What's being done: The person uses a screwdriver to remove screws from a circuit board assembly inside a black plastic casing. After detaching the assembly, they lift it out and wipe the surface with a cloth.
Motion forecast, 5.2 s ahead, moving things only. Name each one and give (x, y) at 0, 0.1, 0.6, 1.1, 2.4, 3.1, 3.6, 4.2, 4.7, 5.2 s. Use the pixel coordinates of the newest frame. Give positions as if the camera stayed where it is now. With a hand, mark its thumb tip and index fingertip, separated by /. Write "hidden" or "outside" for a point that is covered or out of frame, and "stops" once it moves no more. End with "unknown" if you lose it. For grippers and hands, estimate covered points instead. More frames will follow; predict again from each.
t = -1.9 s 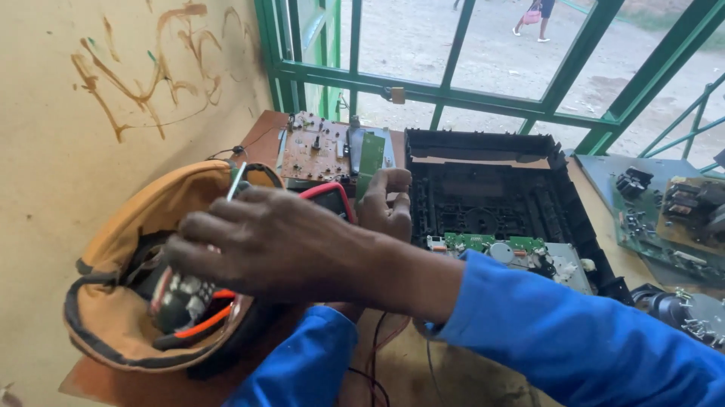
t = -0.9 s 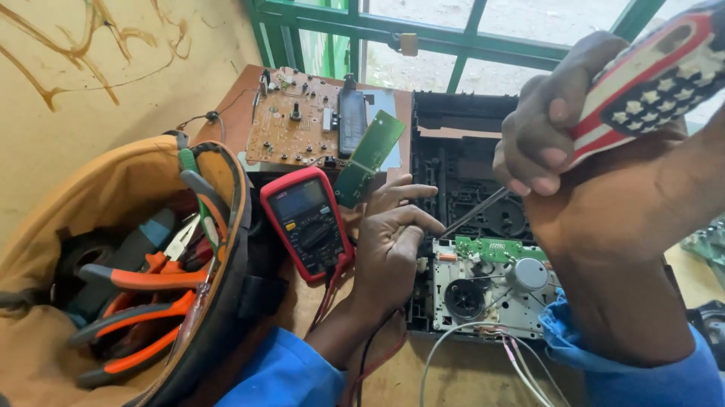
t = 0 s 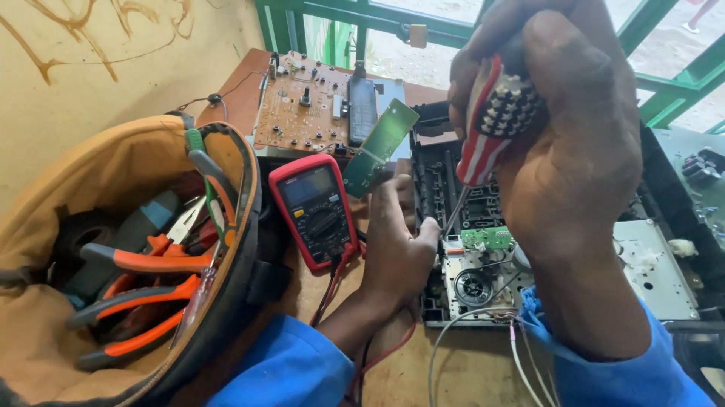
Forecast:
screwdriver with stars-and-stripes handle: (485, 147) (483, 147) (573, 190) (553, 169) (561, 165) (580, 167) (585, 176) (575, 173) (558, 183) (574, 173)
black plastic casing with cassette mechanism: (538, 215) (538, 215) (556, 220) (545, 227) stops
left hand: (423, 225)/(420, 188) (427, 214)/(398, 178) (455, 238)/(440, 190) (450, 237)/(455, 200) (448, 233)/(429, 188) (449, 225)/(431, 188) (454, 221)/(435, 176) (500, 253)/(503, 243) (508, 258)/(487, 248) (495, 249)/(513, 232)
right hand: (537, 33)/(479, 48) (550, 35)/(484, 50) (683, 147)/(589, 103) outside/(624, 66) outside/(592, 52) outside/(608, 92) (640, 112)/(698, 97) outside/(541, 86) outside/(583, 89) outside/(592, 111)

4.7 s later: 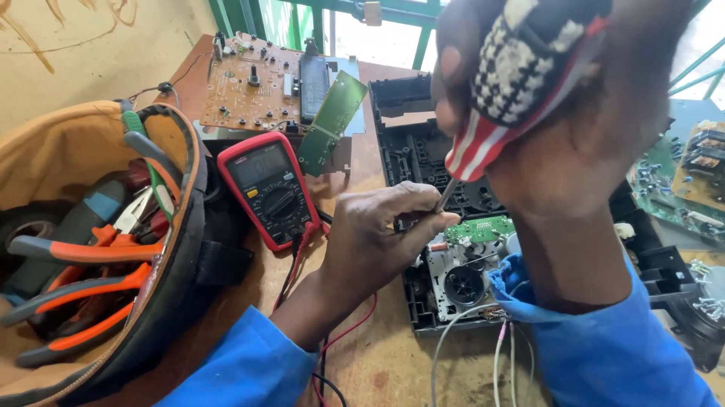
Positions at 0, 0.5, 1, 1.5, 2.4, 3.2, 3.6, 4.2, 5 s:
screwdriver with stars-and-stripes handle: (485, 133) (497, 121) (467, 116) (468, 135) (467, 126) (303, 115) (318, 138) (320, 151) (354, 182)
small silver screw: hidden hidden hidden hidden hidden hidden (464, 206) (584, 250) outside
left hand: (457, 219)/(437, 211) (442, 209)/(460, 193) (449, 206)/(445, 191) (467, 208)/(433, 206) (455, 209)/(447, 208) (432, 181)/(437, 180) (417, 175)/(413, 172) (417, 181)/(413, 177) (436, 200)/(433, 196)
right hand: (617, 1)/(487, 28) (616, 0)/(496, 49) (581, 12)/(446, 44) (519, 80)/(478, 77) (403, 103)/(439, 77) (472, 172)/(447, 159) (461, 222)/(444, 189) (550, 199)/(523, 190) outside

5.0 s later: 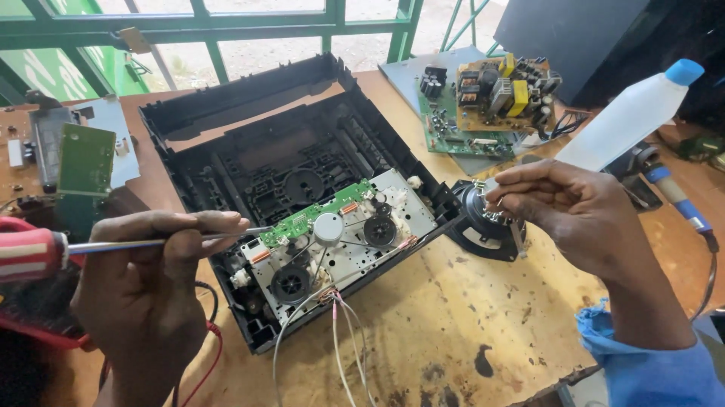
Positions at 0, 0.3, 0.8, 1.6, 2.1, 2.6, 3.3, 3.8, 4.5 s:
screwdriver with stars-and-stripes handle: (48, 251) (51, 253) (59, 252) (51, 240) (302, 102) (481, 28) (445, 34) (452, 34) (445, 61)
black plastic casing with cassette mechanism: (301, 194) (301, 194) (301, 194) (301, 194) (301, 194) (303, 182) (300, 180) (297, 182) (296, 173)
left hand: (186, 227)/(182, 223) (192, 230)/(189, 223) (199, 232)/(192, 229) (204, 230)/(209, 225) (319, 181)/(313, 182) (406, 275)/(359, 163) (387, 281)/(359, 174) (388, 281)/(360, 173) (352, 279)/(350, 177)
right hand: (509, 206)/(497, 182) (504, 202)/(505, 183) (497, 198)/(493, 187) (436, 134)/(425, 126) (243, 84)/(249, 52) outside/(457, 22) outside/(429, 40) outside/(438, 44) outside/(426, 26)

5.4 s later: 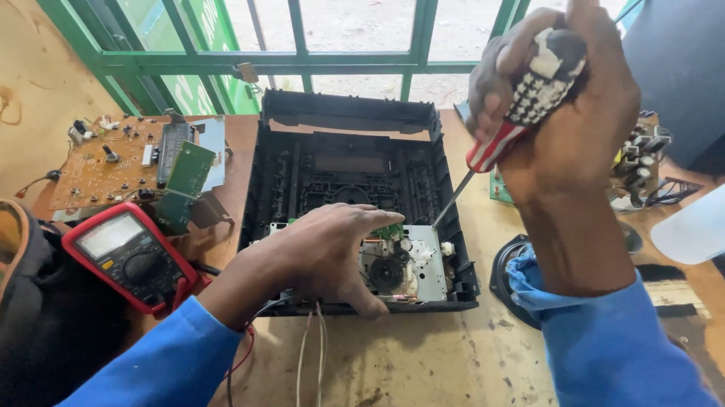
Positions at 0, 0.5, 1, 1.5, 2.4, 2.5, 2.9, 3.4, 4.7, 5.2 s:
screwdriver with stars-and-stripes handle: (504, 133) (519, 132) (516, 126) (515, 129) (496, 124) (490, 122) (481, 116) (476, 117) hidden hidden
left hand: (380, 320)/(402, 215) (378, 321)/(402, 214) (375, 323)/(403, 215) (401, 309)/(406, 212) (478, 201)/(450, 205) (479, 201)/(443, 202) (474, 199)/(440, 199) (470, 190)/(437, 192) (511, 239)/(531, 218) (544, 242)/(550, 241)
right hand: (575, 6)/(504, 61) (628, 17)/(511, 71) (605, 36)/(522, 57) (581, 27)/(531, 44) (498, 51)/(494, 39) (474, 51)/(493, 41) (445, 70)/(484, 52) (432, 73)/(466, 62) unknown

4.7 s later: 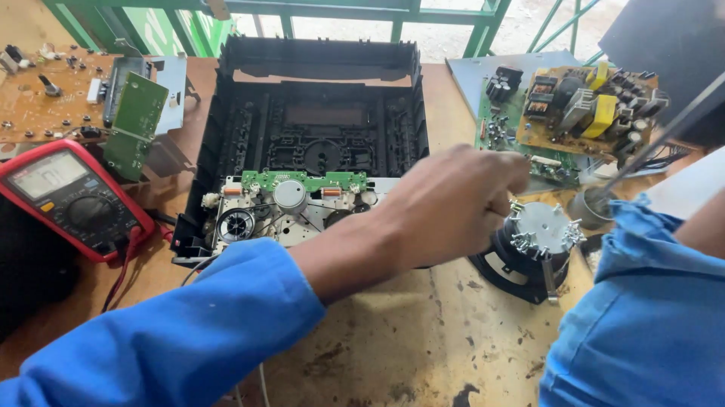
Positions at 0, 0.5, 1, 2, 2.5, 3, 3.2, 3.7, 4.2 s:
screwdriver with stars-and-stripes handle: hidden hidden (589, 62) (460, 101) (438, 87) (448, 76) (448, 87) (440, 151) (488, 186)
left hand: (493, 203)/(517, 182) (528, 209)/(535, 207) (397, 202)/(444, 190) (396, 269)/(439, 220) (400, 275)/(443, 222) (405, 271)/(443, 222) (404, 272)/(443, 221) (409, 275)/(434, 228) (406, 263)/(427, 216)

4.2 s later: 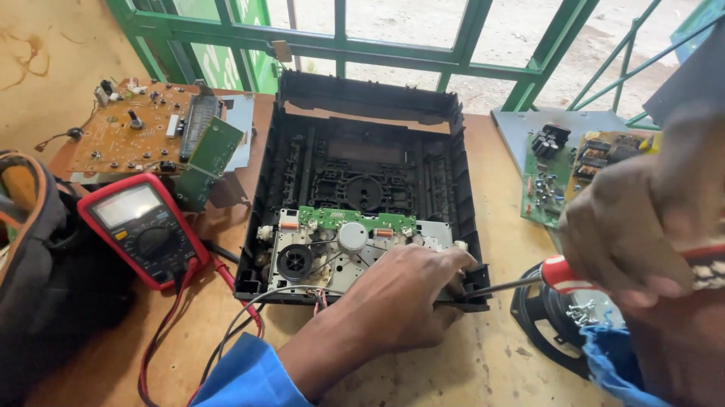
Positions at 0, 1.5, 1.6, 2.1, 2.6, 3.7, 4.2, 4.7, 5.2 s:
screwdriver with stars-and-stripes handle: (589, 271) (582, 257) (582, 233) (560, 223) (590, 248) (590, 237) (588, 234) (573, 216) (580, 245)
left hand: (452, 313)/(474, 266) (453, 316)/(470, 288) (453, 317)/(470, 290) (453, 316)/(463, 285) (451, 313)/(465, 282) (445, 311)/(464, 279) stops
right hand: (673, 226)/(674, 230) (677, 159)/(661, 186) (637, 181)/(603, 168) (707, 120)/(615, 131) (699, 179)/(632, 142) outside/(642, 154) (678, 208)/(606, 170) (694, 128)/(634, 91) (636, 200)/(617, 173)

